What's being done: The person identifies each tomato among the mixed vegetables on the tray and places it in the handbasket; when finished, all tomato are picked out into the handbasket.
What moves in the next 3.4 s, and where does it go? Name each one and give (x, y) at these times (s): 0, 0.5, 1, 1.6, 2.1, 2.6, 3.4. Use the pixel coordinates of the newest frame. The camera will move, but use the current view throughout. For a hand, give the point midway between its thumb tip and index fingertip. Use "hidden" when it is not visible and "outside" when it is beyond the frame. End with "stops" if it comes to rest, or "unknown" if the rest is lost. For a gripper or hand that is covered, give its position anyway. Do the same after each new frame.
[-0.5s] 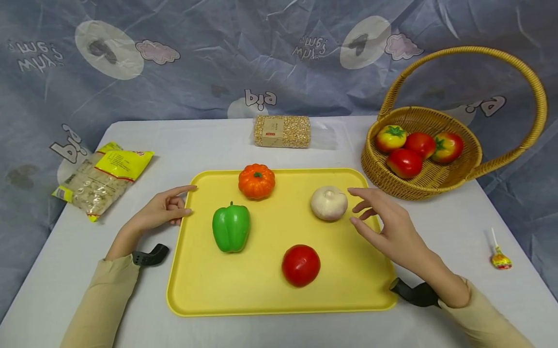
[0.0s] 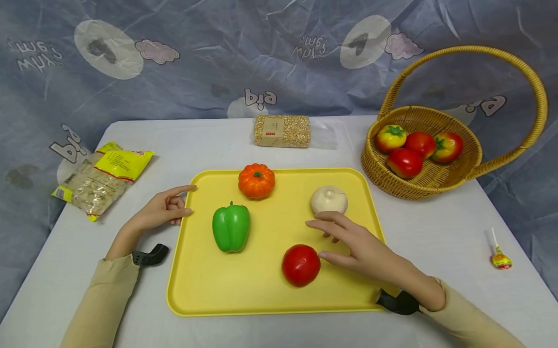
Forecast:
red tomato: (301, 265) (301, 265) (303, 264) (336, 231) (378, 181) (417, 157) (438, 160)
right hand: (319, 242) (302, 274) (304, 273) (336, 240) (380, 185) (420, 153) (447, 161)

